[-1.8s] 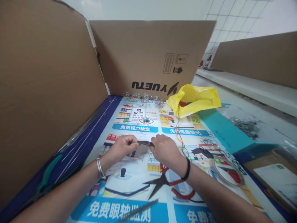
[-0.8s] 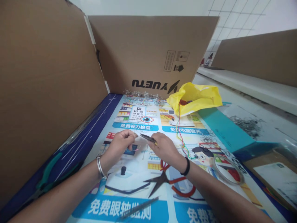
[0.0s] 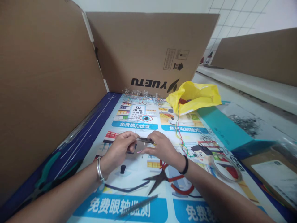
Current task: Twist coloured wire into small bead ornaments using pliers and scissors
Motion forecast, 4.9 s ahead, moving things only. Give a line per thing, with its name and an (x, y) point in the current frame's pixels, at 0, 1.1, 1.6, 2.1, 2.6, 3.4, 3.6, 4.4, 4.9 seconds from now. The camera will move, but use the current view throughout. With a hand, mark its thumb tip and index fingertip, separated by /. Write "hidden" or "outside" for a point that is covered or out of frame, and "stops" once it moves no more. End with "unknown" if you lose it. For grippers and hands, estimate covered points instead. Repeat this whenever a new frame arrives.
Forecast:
small needle-nose pliers: (148, 141) (154, 135) (156, 132) (155, 131) (154, 132) (153, 132) (153, 132) (155, 135) (151, 139)
thin wire ring ornament: (140, 145) (142, 146) (147, 149) (146, 148) (144, 148) (145, 150) (145, 151) (143, 146) (140, 145)
left hand: (139, 137)/(137, 140) (140, 138)/(140, 142) (146, 143)/(146, 150) (146, 142)/(144, 149) (143, 138)/(142, 144) (144, 142)/(144, 148) (145, 144)/(144, 152) (142, 139)/(143, 143) (141, 138)/(141, 143)
right hand: (140, 153)/(147, 143) (145, 142)/(150, 141) (148, 136)/(152, 138) (148, 139)/(152, 140) (146, 140)/(150, 142) (145, 141)/(150, 144) (145, 141)/(149, 144) (151, 137)/(154, 140) (152, 143)/(156, 140)

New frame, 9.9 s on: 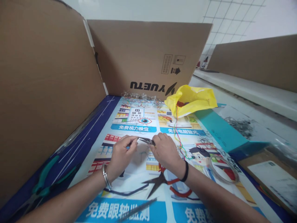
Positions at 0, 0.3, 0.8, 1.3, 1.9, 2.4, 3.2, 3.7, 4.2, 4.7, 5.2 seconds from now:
small needle-nose pliers: (149, 141) (150, 141) (151, 143) (150, 143) (151, 143) (151, 143) (152, 144) (153, 151) stops
thin wire ring ornament: (139, 146) (140, 146) (141, 149) (140, 148) (142, 147) (142, 148) (142, 150) (141, 157) (140, 156) (141, 156) (141, 151)
left hand: (136, 141)/(140, 140) (138, 141)/(140, 145) (139, 141)/(140, 147) (140, 141)/(139, 149) (141, 141)/(141, 148) (141, 142)/(140, 148) (141, 142)/(140, 148) (124, 125)/(125, 128) (116, 120)/(117, 123) (129, 132)/(128, 136) (137, 140)/(134, 146)
right hand: (151, 145)/(153, 142) (150, 144)/(153, 143) (149, 145)/(153, 147) (150, 146)/(153, 145) (150, 145)/(154, 146) (151, 146)/(155, 147) (151, 147)/(155, 147) (158, 151)/(160, 151) (161, 148)/(159, 150) (162, 148)/(161, 151) (161, 148)/(160, 148)

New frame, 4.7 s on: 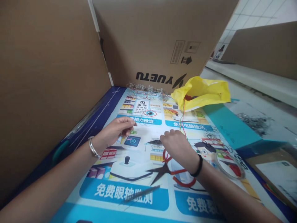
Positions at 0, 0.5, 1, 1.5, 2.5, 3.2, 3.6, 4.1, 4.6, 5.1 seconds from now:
small needle-nose pliers: (157, 142) (157, 141) (157, 142) (158, 139) (157, 137) (157, 137) (160, 132) (154, 137) (154, 137) (157, 134)
thin wire ring ornament: (146, 146) (146, 142) (145, 141) (147, 142) (145, 138) (147, 140) stops
left hand: (135, 123)/(134, 126) (142, 131)/(139, 136) (144, 136)/(142, 140) (146, 140)/(143, 146) (144, 133)/(146, 137) (144, 133)/(147, 137) (141, 131)/(146, 132) (145, 135)/(152, 144) (145, 136)/(152, 144) (147, 136)/(148, 140)
right hand: (167, 140)/(166, 143) (166, 140)/(165, 141) (167, 141)/(165, 142) (166, 139)/(166, 140) (154, 141)/(157, 143) (154, 139)/(156, 144) (157, 133)/(160, 138) (158, 137)/(158, 138) (157, 138)/(158, 139) (155, 136)/(158, 139)

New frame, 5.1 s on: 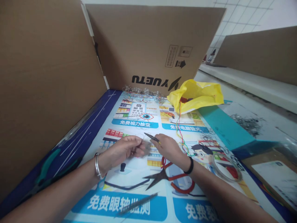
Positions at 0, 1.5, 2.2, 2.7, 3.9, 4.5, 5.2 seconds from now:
small needle-nose pliers: (154, 138) (152, 138) (151, 140) (150, 140) (150, 142) (150, 144) (146, 144)
thin wire ring ornament: (144, 146) (142, 145) (141, 146) (140, 145) (140, 146) (140, 147) (138, 145)
left hand: (143, 140)/(144, 145) (141, 139)/(139, 146) (141, 140)/(140, 147) (141, 140)/(139, 146) (141, 141)/(139, 147) (142, 143)/(140, 148) (137, 135)/(138, 137)
right hand: (152, 140)/(155, 143) (154, 141)/(156, 139) (158, 140)/(157, 140) (158, 140)/(157, 141) (158, 141)/(158, 142) (156, 145)/(157, 144) (139, 152)/(148, 145)

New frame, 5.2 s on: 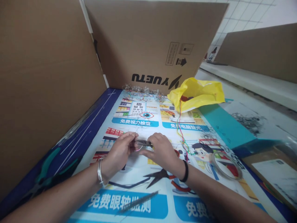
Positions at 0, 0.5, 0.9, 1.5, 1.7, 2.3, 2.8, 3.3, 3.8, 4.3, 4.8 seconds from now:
small needle-nose pliers: (146, 143) (147, 143) (146, 144) (156, 137) (157, 135) (158, 137) (156, 141) (157, 139) (157, 140) (156, 141) (155, 142)
thin wire ring ornament: (138, 144) (139, 146) (138, 147) (143, 146) (145, 146) (145, 143) (143, 143) (143, 144) (142, 146) (141, 146) (139, 152)
left hand: (138, 134)/(139, 136) (139, 136)/(141, 139) (139, 136)/(140, 139) (143, 141)/(142, 145) (145, 143)/(144, 148) (142, 141)/(141, 146) (140, 136)/(140, 141) (141, 138)/(140, 140) (139, 135)/(139, 137) (141, 138)/(139, 139) (144, 141)/(140, 142)
right hand: (140, 151)/(148, 144) (142, 150)/(150, 145) (139, 153)/(147, 147) (146, 147)/(153, 143) (148, 143)/(154, 142) (156, 142)/(159, 142) (153, 143)/(159, 146) (153, 141)/(159, 148) (154, 143)/(160, 149) (153, 144)/(160, 150) (152, 145)/(158, 150)

